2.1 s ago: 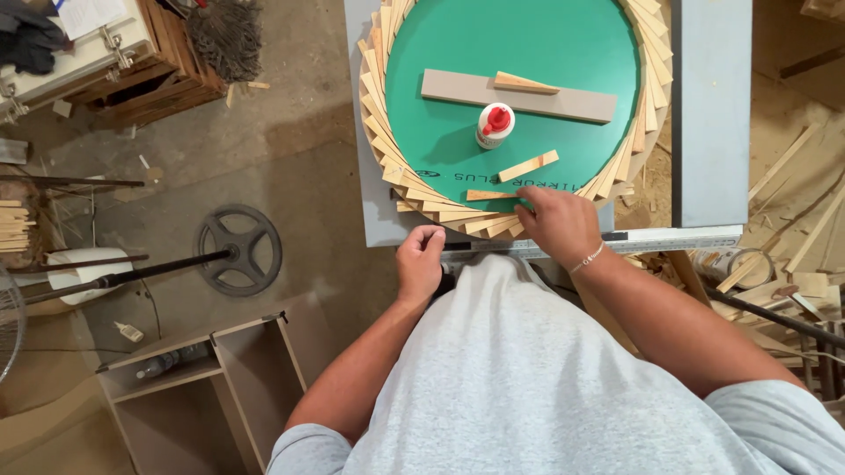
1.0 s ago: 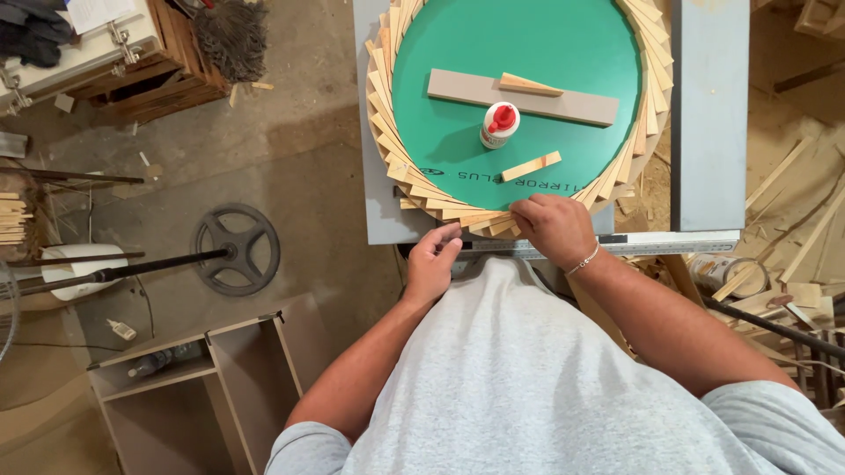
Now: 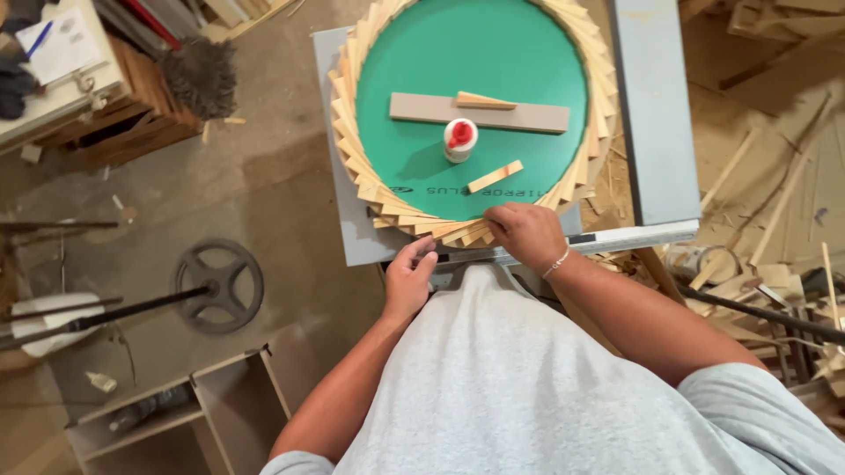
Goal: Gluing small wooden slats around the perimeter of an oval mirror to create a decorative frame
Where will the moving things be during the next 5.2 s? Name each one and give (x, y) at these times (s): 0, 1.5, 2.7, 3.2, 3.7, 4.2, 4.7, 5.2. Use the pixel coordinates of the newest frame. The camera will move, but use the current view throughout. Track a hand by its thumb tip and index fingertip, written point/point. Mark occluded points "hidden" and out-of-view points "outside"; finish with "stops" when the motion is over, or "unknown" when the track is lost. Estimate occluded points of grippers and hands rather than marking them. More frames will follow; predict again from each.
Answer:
white glue bottle with red cap: (459, 140) (459, 140) (459, 140) (459, 140) (472, 132) (561, 197) (688, 265) (481, 319)
orange-toned tapered wooden slat: (457, 230) (457, 225) (465, 204) stops
pale tapered wooden slat: hidden hidden (446, 233) (430, 232) (436, 252) (434, 307) (422, 238) (453, 249)
left hand: (434, 256)/(431, 238) (437, 254)/(432, 235) (423, 243)/(422, 236) (406, 243)/(399, 240) (404, 262)/(405, 255) (411, 318)/(409, 310) (405, 257)/(408, 266) (427, 266)/(440, 271)
right hand: (489, 223)/(491, 218) (488, 218)/(493, 215) (472, 226)/(486, 228) (464, 190)/(484, 171) (451, 153)/(465, 129) (545, 222)/(557, 191) (728, 284)/(720, 225) (447, 340)/(501, 297)

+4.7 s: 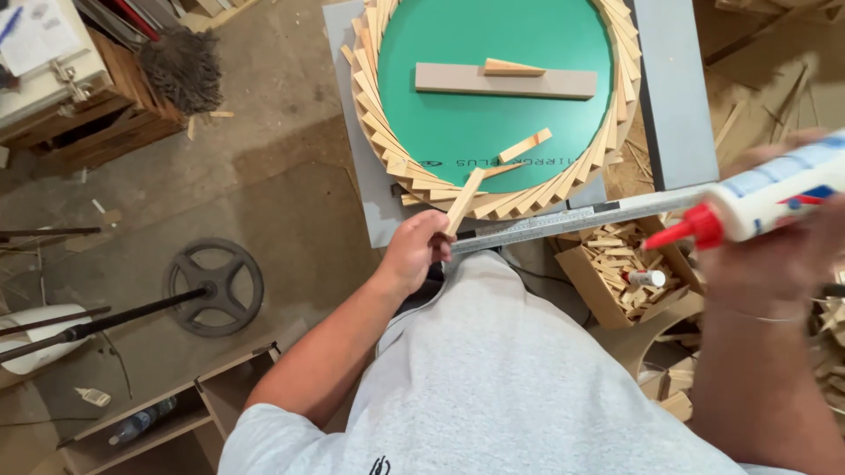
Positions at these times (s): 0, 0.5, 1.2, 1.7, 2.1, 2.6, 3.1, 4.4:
white glue bottle with red cap: (772, 193) (561, 264) (565, 254) (606, 173) (482, 101) (494, 104) stops
pale tapered wooden slat: (463, 202) (497, 211) (495, 215) (482, 214) (445, 231) (445, 222) (470, 202) (472, 193)
left hand: (446, 223)/(449, 232) (472, 230)/(483, 235) (471, 232)/(482, 238) (459, 233)/(463, 245) (432, 253)/(430, 258) (429, 242)/(424, 230) (450, 219)/(447, 205) (414, 176)/(387, 155)
right hand: (829, 201)/(804, 149) (524, 291)/(584, 238) (527, 280)/(579, 233) (578, 183)/(618, 142) (485, 123)/(481, 107) (458, 151)/(459, 149) (502, 192)/(507, 186) (488, 212)/(486, 199)

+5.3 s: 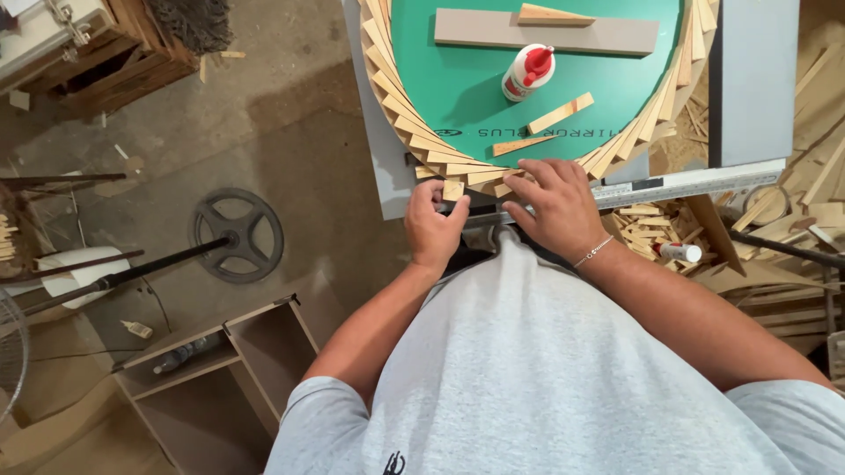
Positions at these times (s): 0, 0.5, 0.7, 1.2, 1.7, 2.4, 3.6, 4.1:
orange-toned tapered wooden slat: (523, 144) (523, 144) (523, 144) (523, 144) (523, 144) (523, 144) (513, 145) (487, 199)
small square wooden block: (453, 190) (457, 185) (458, 185) (457, 185) (456, 184) (457, 184) (432, 138) (432, 139)
left hand: (466, 202)/(442, 186) (473, 196)/(443, 179) (468, 199)/(442, 177) (459, 197)/(443, 176) (461, 197)/(443, 176) (454, 194)/(443, 177) (427, 153)/(425, 153) (475, 214)/(471, 198)
right hand: (507, 203)/(507, 181) (499, 208)/(495, 182) (499, 209)/(495, 182) (499, 209)/(495, 180) (492, 213)/(489, 185) (489, 210)/(490, 185) (525, 138)/(538, 144) (491, 200)/(501, 200)

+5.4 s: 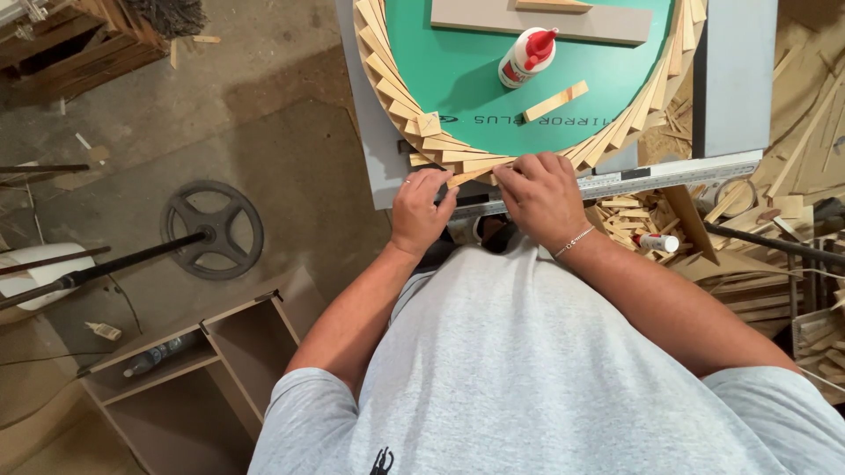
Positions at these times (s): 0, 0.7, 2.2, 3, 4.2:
white glue bottle with red cap: (526, 59) (526, 59) (533, 180) (518, 195) (527, 84)
orange-toned tapered wooden slat: (475, 173) (454, 178) (441, 166) (450, 167) (476, 197)
left hand: (455, 187)/(451, 172) (436, 192)/(432, 179) (421, 193)/(430, 183) (430, 192)/(439, 185) (448, 212)/(450, 203)
right hand: (501, 181)/(499, 175) (483, 188)/(483, 182) (543, 198)/(561, 144) (527, 206)/(543, 164) (509, 115)/(527, 79)

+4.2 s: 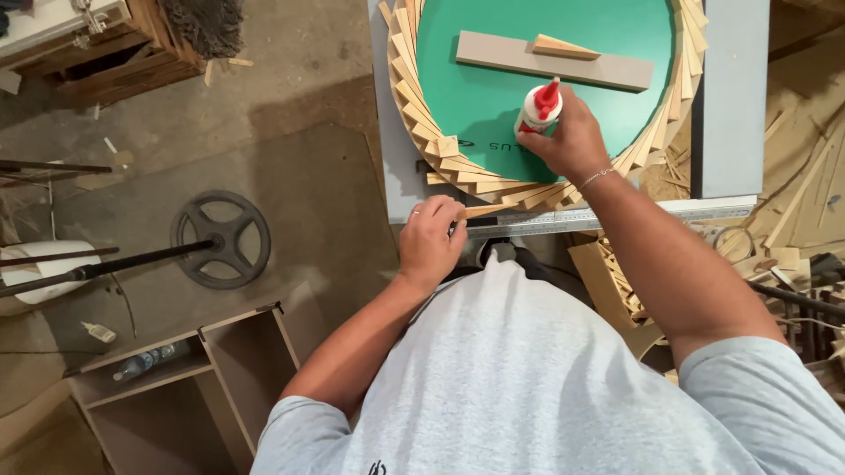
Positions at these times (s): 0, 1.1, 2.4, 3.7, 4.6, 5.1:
white glue bottle with red cap: (539, 111) (547, 95) stops
orange-toned tapered wooden slat: (486, 210) (505, 191) (520, 188) stops
small square wooden block: (448, 146) (448, 146) (448, 146) (448, 146) (489, 186) (496, 233)
left hand: (458, 222)/(461, 214) (478, 208)/(479, 195) (490, 211)/(491, 204) (455, 168)/(451, 148) (477, 197)/(486, 172) (490, 243)/(491, 218)
right hand: (520, 137)/(539, 106) (543, 195)/(546, 184) (558, 180)/(557, 176) (560, 180)/(560, 179) (521, 229)/(513, 213) (503, 235)/(505, 254)

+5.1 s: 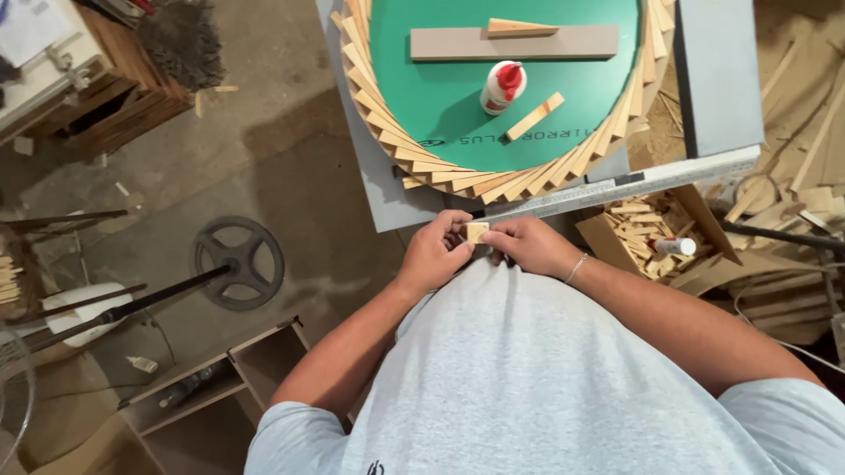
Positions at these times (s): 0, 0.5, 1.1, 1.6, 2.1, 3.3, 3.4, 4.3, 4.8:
small square wooden block: (477, 234) (484, 234) (592, 242) (609, 259) (599, 262) (539, 241) (512, 234) (401, 242) (403, 254)
left hand: (470, 246)/(469, 221) (476, 243)/(475, 232) (333, 64)/(347, 25) (330, 88)/(355, 52) (337, 111)/(361, 77) (475, 225)/(479, 198) (499, 247)/(504, 220) (401, 249)/(404, 247) (404, 260)/(407, 259)
right hand: (482, 236)/(489, 254) (487, 242)/(493, 248) (589, 251)/(583, 258) (611, 267)/(599, 282) (600, 270)/(589, 285) (540, 254)/(538, 246) (516, 247)/(517, 234) (683, 41)/(673, 22) outside

